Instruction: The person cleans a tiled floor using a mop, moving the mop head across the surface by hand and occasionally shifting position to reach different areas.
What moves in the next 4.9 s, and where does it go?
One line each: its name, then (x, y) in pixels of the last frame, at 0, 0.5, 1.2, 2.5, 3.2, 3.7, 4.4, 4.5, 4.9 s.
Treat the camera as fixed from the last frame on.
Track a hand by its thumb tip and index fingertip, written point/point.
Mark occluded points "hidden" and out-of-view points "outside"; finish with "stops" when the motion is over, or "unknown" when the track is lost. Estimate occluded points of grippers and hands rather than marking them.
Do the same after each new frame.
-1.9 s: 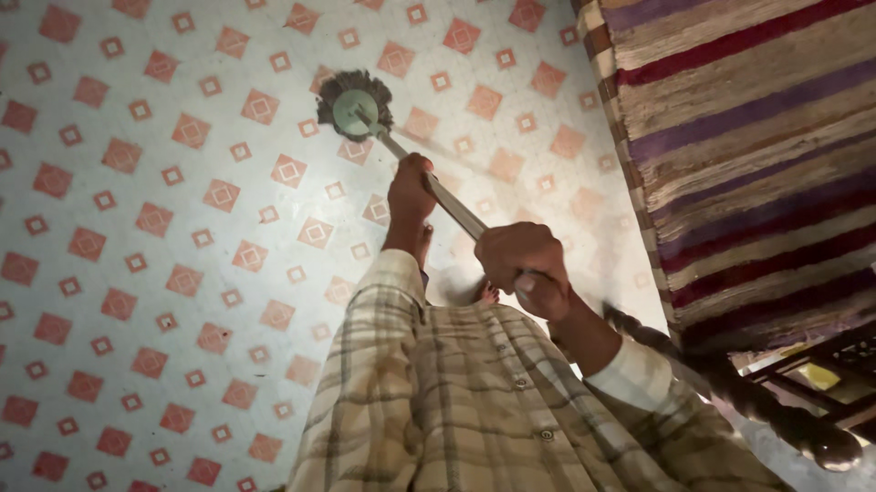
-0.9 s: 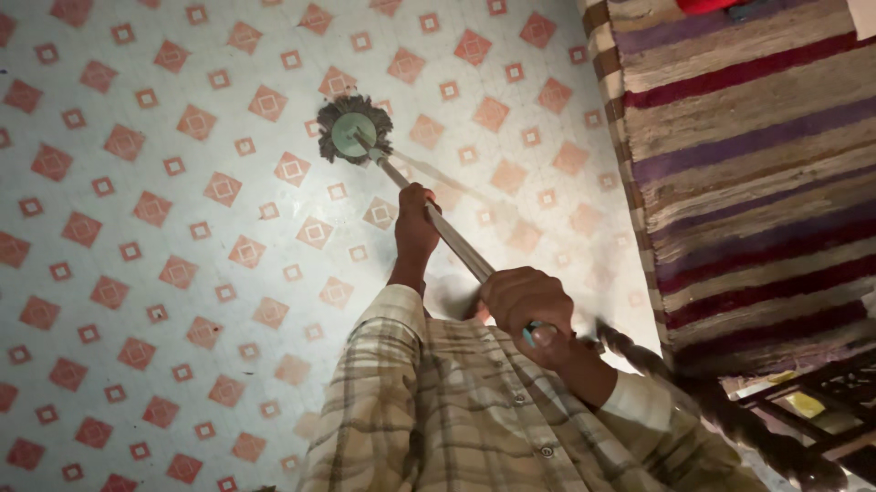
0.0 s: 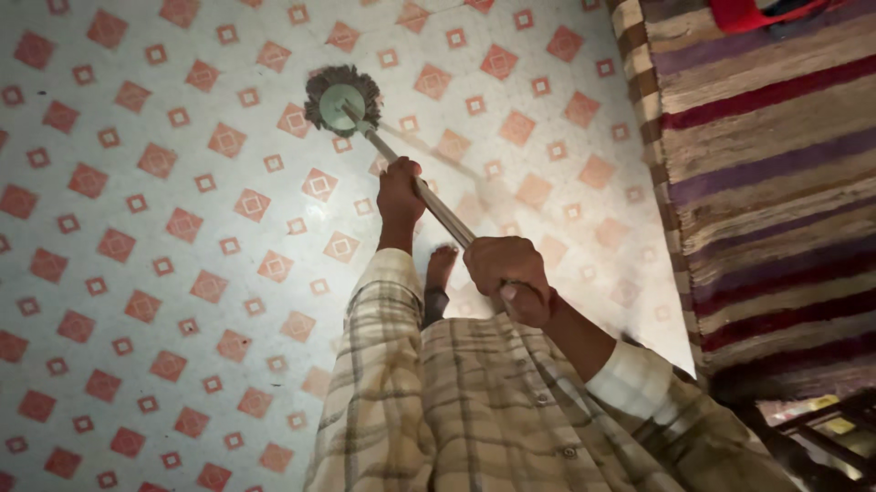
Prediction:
spin mop with round green head and metal handle: (387, 153) (444, 246) (427, 233) (397, 238) (418, 251) (330, 208) (357, 227) (377, 236) (420, 262)
left hand: (422, 181)/(418, 170) (472, 242)/(470, 233) (450, 232)/(452, 225) (425, 238)/(423, 222) (447, 249)/(441, 235) (372, 214)/(366, 200) (395, 223)/(385, 209) (412, 230)/(401, 216) (448, 249)/(435, 239)
right hand: (503, 288)/(500, 296) (643, 397)/(625, 390) (605, 377)/(589, 374) (571, 366)/(572, 360) (618, 364)/(615, 362) (472, 299)/(479, 301) (519, 304)/(526, 298) (554, 309)/(561, 304) (641, 341)/(638, 328)

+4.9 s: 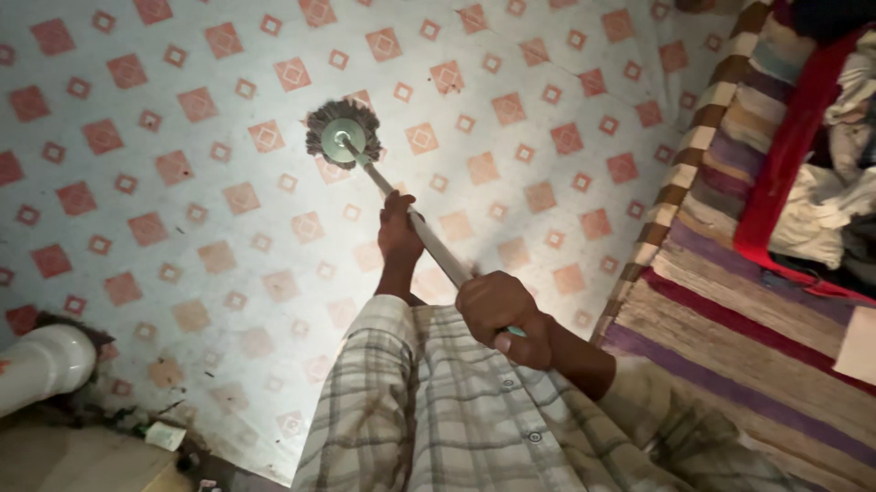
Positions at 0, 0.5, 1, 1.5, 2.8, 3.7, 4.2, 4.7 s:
spin mop with round green head and metal handle: (385, 186) (362, 152) (307, 93) (329, 129) (304, 100) (335, 182) (321, 155) (290, 123)
left hand: (415, 215)/(412, 198) (405, 189)/(406, 177) (348, 147)/(348, 137) (372, 169)/(373, 161) (350, 148)/(351, 138) (371, 200)/(370, 189) (360, 172)/(370, 177) (348, 165)/(342, 152)
right hand: (497, 342)/(503, 341) (485, 274)/(473, 295) (354, 208)/(369, 227) (407, 236)/(421, 254) (386, 178)/(399, 206) (395, 312)/(413, 318) (412, 261)/(416, 277) (363, 227)/(378, 245)

